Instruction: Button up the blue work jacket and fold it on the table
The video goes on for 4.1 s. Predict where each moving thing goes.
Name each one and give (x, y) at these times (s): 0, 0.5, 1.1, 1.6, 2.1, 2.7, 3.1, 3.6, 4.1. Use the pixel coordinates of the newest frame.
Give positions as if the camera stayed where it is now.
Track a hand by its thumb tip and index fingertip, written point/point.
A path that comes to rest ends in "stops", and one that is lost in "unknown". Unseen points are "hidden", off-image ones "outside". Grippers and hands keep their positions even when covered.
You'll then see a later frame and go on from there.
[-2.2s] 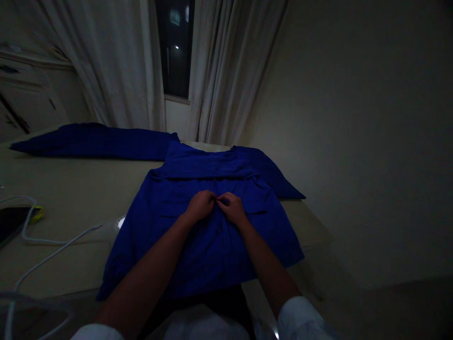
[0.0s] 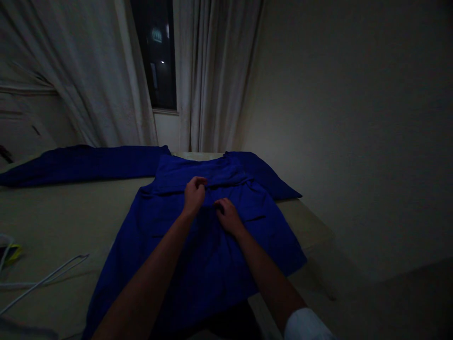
left hand: (202, 187)/(208, 180) (202, 202)/(207, 195) (204, 194)/(206, 191) (207, 191)/(206, 194) (207, 190)/(207, 193) (206, 189)/(209, 189) (206, 191)/(208, 189) stops
right hand: (219, 211)/(212, 206) (207, 199)/(211, 196) (213, 193)/(212, 192) (212, 194)/(211, 192) (211, 192)/(209, 191) stops

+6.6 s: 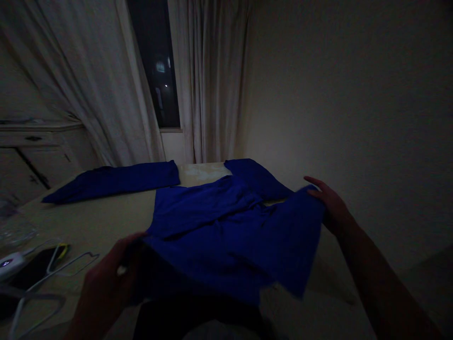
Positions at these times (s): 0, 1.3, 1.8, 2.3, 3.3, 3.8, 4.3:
blue work jacket: (225, 236) (207, 239) (248, 197) (255, 174) stops
blue work jacket: (120, 180) (120, 180) (120, 180) (120, 180) (128, 181) (194, 213) (188, 240)
left hand: (141, 249)/(140, 232) (157, 213)/(159, 229) (183, 227)/(183, 232) (230, 238)/(232, 232) (172, 204)/(175, 203) (148, 203)/(136, 205) (84, 248)/(102, 255)
right hand: (304, 188)/(303, 177) (263, 219)/(261, 210) (292, 181)/(284, 166) (225, 180)/(229, 177) (181, 192)/(179, 194) (237, 201)/(240, 193) (295, 216)/(293, 238)

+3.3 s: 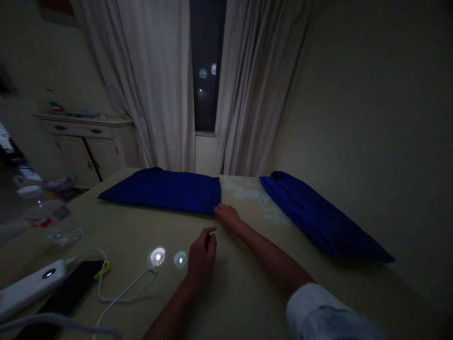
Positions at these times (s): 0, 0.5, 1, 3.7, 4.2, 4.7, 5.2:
blue work jacket: (168, 191) (235, 246) (251, 321) (235, 290) (249, 281) (235, 279) (239, 278)
left hand: (215, 235)/(217, 231) (186, 224)/(173, 221) (124, 306)/(139, 303) (218, 230)/(218, 232) (229, 207)/(230, 196) (238, 218)/(238, 212) (239, 217)/(238, 208)
right hand: (220, 214)/(216, 215) (291, 244)/(292, 231) (440, 331)/outside unknown

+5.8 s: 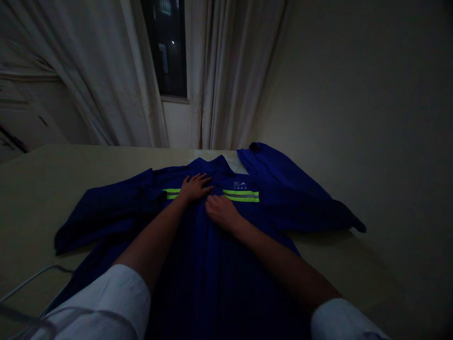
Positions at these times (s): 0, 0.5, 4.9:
blue work jacket: (205, 250) (212, 253) (205, 329)
left hand: (211, 187)/(211, 178) (208, 188)/(212, 181) outside
right hand: (209, 209)/(208, 210) outside outside

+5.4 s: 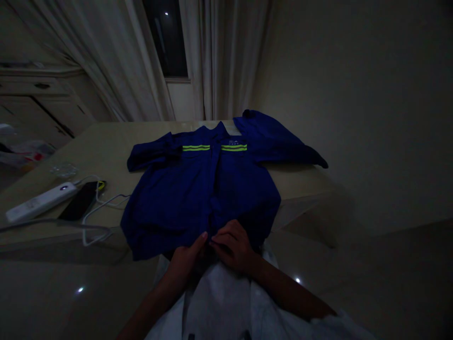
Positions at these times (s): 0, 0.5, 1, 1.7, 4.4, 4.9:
left hand: (205, 246)/(205, 245) (209, 238)/(207, 258) (210, 243)/(213, 244) (206, 235)/(198, 253) (185, 192)/(187, 189) (207, 159)/(205, 152)
right hand: (214, 244)/(213, 242) (208, 237)/(212, 235) (210, 239)/(213, 237) (209, 247)/(210, 242) (218, 147)/(222, 144) (217, 147)/(221, 140)

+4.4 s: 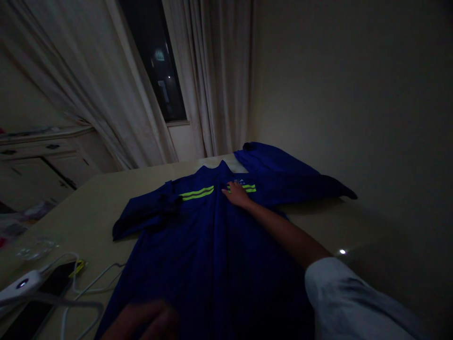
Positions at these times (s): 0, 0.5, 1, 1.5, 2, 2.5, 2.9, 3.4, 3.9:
blue work jacket: (216, 241) (219, 231) (219, 220) (223, 219) (221, 224) (219, 227) stops
left hand: (184, 277)/(186, 265) (211, 207)/(208, 197) (210, 194)/(207, 185) (204, 192)/(203, 192) (181, 247)/(182, 228) (211, 318)/(223, 305) (213, 317)/(225, 308) (219, 307)/(223, 302) (220, 303)/(227, 291)
right hand: (222, 190)/(226, 185) (220, 190)/(224, 179) (220, 177)/(223, 170) (224, 276)/(229, 249) (238, 315)/(243, 291) (237, 301)/(228, 292) (234, 300)/(223, 294) stops

